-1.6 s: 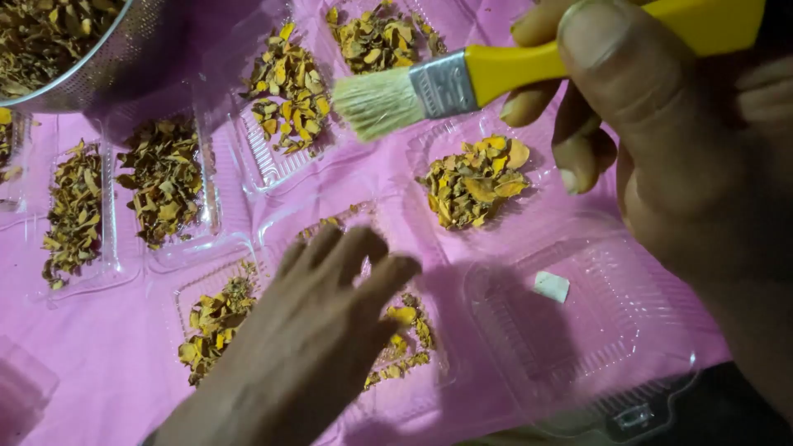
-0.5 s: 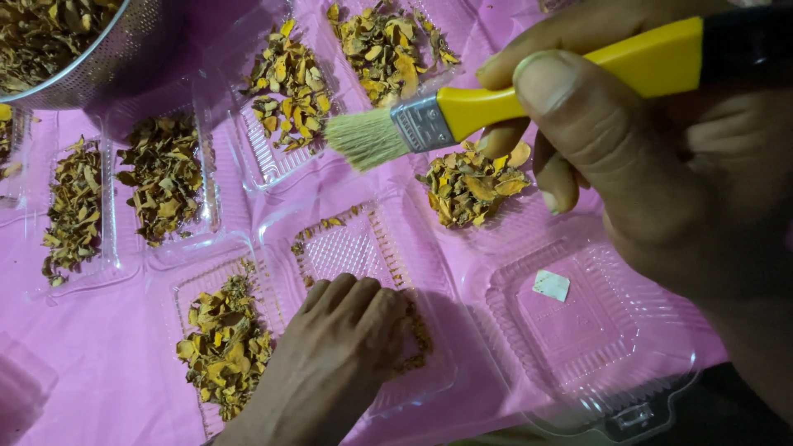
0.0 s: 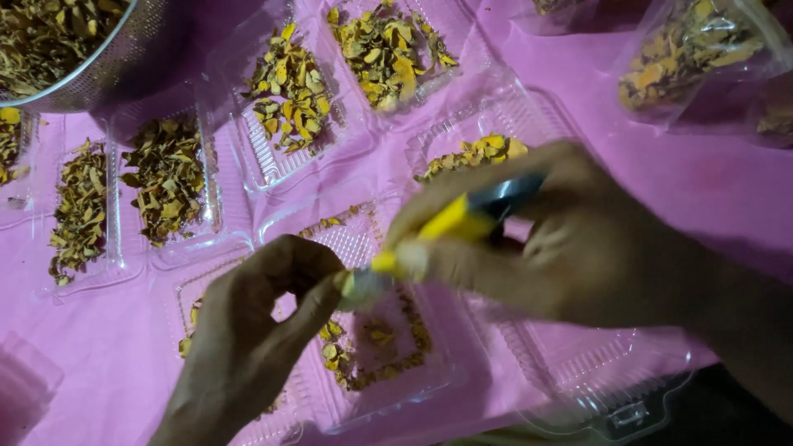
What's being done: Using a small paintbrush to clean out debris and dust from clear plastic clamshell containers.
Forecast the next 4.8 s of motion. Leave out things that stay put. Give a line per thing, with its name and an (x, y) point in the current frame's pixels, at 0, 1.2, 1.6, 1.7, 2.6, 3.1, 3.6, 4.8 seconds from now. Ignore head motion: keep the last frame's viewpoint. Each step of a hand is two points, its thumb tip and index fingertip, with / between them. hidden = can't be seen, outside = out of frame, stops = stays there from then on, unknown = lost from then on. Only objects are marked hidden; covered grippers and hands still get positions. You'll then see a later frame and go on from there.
yellow-handled paintbrush: (444, 230) hidden (555, 86) (550, 94) (596, 10) (572, 73) hidden (575, 39)
left hand: (345, 286)/(348, 281) (342, 321)/(342, 285) (338, 308)/(339, 307) (338, 307)/(338, 306) (420, 215)/(406, 198) (379, 350)/(372, 326) (395, 332)/(376, 332) (430, 189)/(437, 193)

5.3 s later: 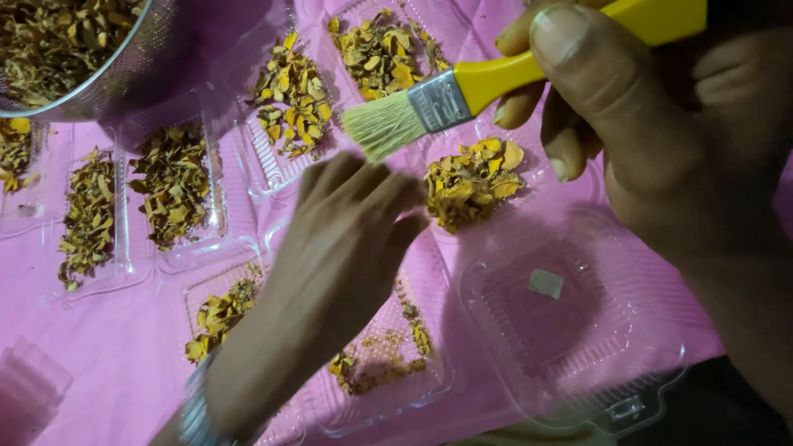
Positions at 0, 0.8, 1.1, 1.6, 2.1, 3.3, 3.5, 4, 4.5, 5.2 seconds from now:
yellow-handled paintbrush: (551, 59) (495, 165) (431, 234) (334, 262) (307, 277) (319, 276) (329, 322) (348, 370) (374, 379) (392, 334)
left hand: (423, 228)/(418, 205) (351, 376)/(332, 330) (410, 434)/(343, 312) (404, 415)/(344, 318) (383, 409)/(339, 334) (390, 408)/(339, 333) (389, 406)/(339, 333) (392, 404)/(329, 323) (389, 402)/(333, 334) (395, 401)/(333, 327)
right hand: (509, 96)/(499, 89) (455, 222)/(442, 188) (415, 274)/(393, 230) (315, 274)/(311, 251) (301, 310)/(285, 283) (319, 287)/(304, 269) (332, 337)/(301, 317) (345, 393)/(329, 364) (373, 397)/(339, 366) (388, 354)/(372, 317)

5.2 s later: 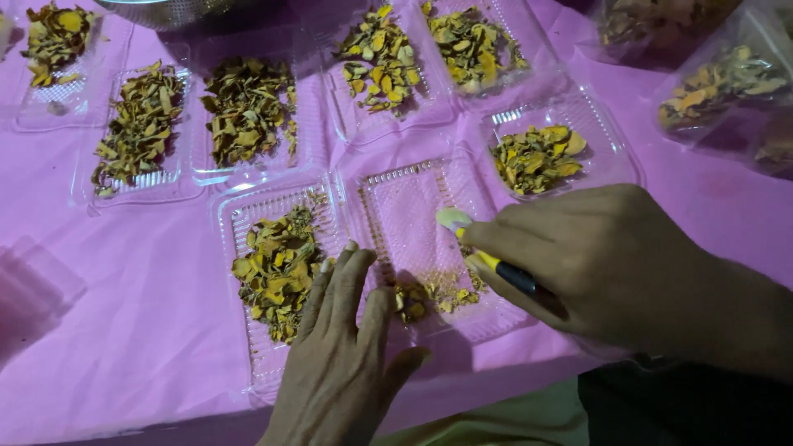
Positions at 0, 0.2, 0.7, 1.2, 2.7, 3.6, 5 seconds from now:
yellow-handled paintbrush: (488, 259) (508, 300) (509, 314) (498, 319) (535, 288) (583, 214) (605, 279)
left hand: (424, 357)/(386, 273) (425, 354)/(385, 272) (423, 353)/(384, 271) (423, 352)/(386, 274) (421, 340)/(387, 283) (404, 327)/(471, 296) (401, 290)/(408, 275)
right hand: (484, 276)/(467, 244) (490, 314)/(480, 284) (485, 321)/(471, 293) (489, 333)/(459, 297) (528, 308)/(496, 304) (577, 235)/(532, 214) (597, 296)/(547, 288)

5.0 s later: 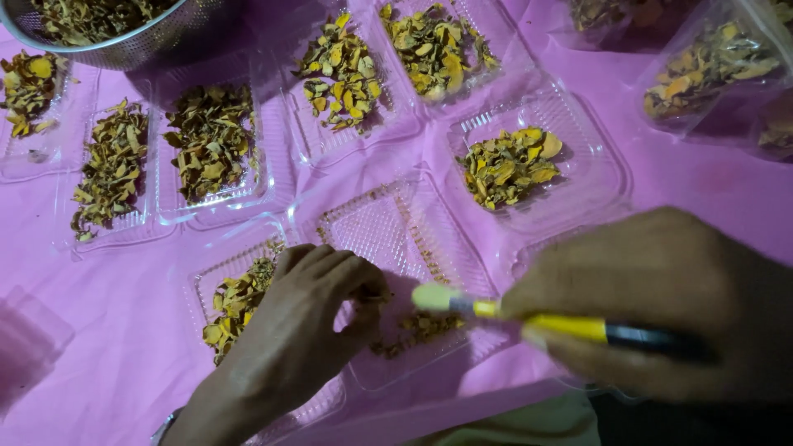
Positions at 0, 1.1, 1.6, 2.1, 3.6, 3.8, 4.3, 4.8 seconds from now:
yellow-handled paintbrush: (551, 322) (705, 13) (723, 15) (671, 68) (540, 279) (537, 259) (662, 64) (662, 62)
left hand: (376, 315)/(383, 297) (413, 207)/(421, 219) (475, 122)/(470, 141) (407, 277)/(442, 252) (392, 322)/(393, 311) (386, 325)/(398, 300) (424, 203)/(431, 203) (487, 146)/(491, 142)
right hand: (538, 345)/(494, 330) outside/(656, 36) outside/(690, 88) (715, 51)/(653, 51) (522, 304)/(492, 298) (523, 289)/(491, 286) (726, 42)/(660, 54) (722, 31)/(657, 46)

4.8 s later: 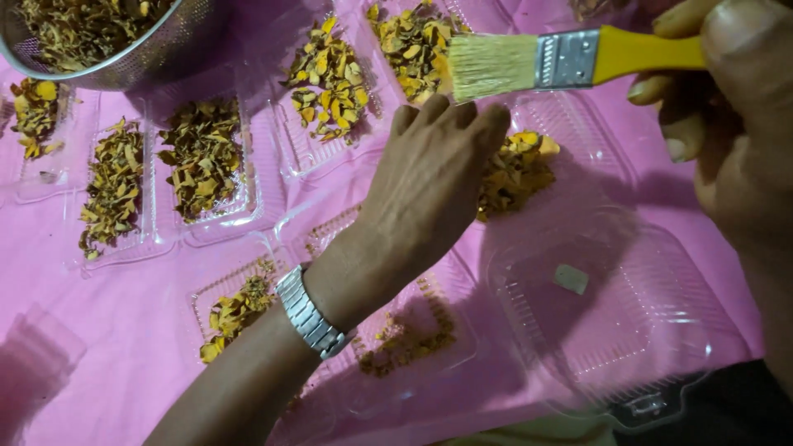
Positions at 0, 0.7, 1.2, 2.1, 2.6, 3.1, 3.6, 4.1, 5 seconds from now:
yellow-handled paintbrush: (669, 52) (647, 118) (631, 110) (700, 27) (675, 34) (667, 21) (708, 21) (784, 100) (753, 113)
clear clamshell container with dried yellow slices: (320, 327) (320, 327) (320, 327) (320, 327) (320, 327) (320, 327) (320, 327) (299, 344) (298, 368)
left hand: (482, 147)/(487, 143) (386, 380)/(358, 341) (364, 350)/(360, 359) (460, 192)/(441, 205) (479, 157)/(467, 154) (288, 267)/(301, 248) (342, 296)/(320, 260) (333, 308)/(308, 257) (324, 336)/(303, 291)
right hand: (735, 17)/(665, 33) (703, 94)/(653, 101) (695, 74)/(640, 82) outside/(708, 13) (757, 7)/(673, 24) outside/(674, 14) outside/(706, 3) outside outside/(767, 105)

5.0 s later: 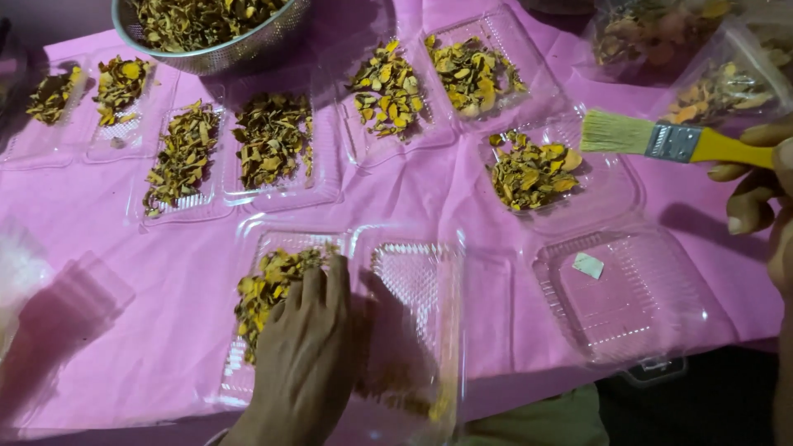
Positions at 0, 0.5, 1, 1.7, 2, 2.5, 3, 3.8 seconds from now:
yellow-handled paintbrush: (737, 151) (733, 153) (727, 160) (691, 205) (665, 213) (633, 228) (531, 196) (474, 241)
clear clamshell container with dried yellow slices: (347, 322) (357, 340) (333, 330) (337, 297) (341, 286) (336, 285) (320, 289) (320, 289)
left hand: (358, 309)/(343, 268) (345, 354)/(366, 290) (349, 358)/(373, 322) (330, 363)/(385, 316) (323, 349)/(374, 318) (323, 333)/(365, 316) (334, 294)/(356, 263) (326, 295)/(340, 250)
right hand: (773, 151)/(748, 147) (762, 151)/(745, 142) (769, 156)/(738, 155) (728, 197)/(692, 196) (693, 207)/(665, 200) (659, 223)/(636, 216) (539, 199)/(512, 195) (465, 255)/(448, 242)

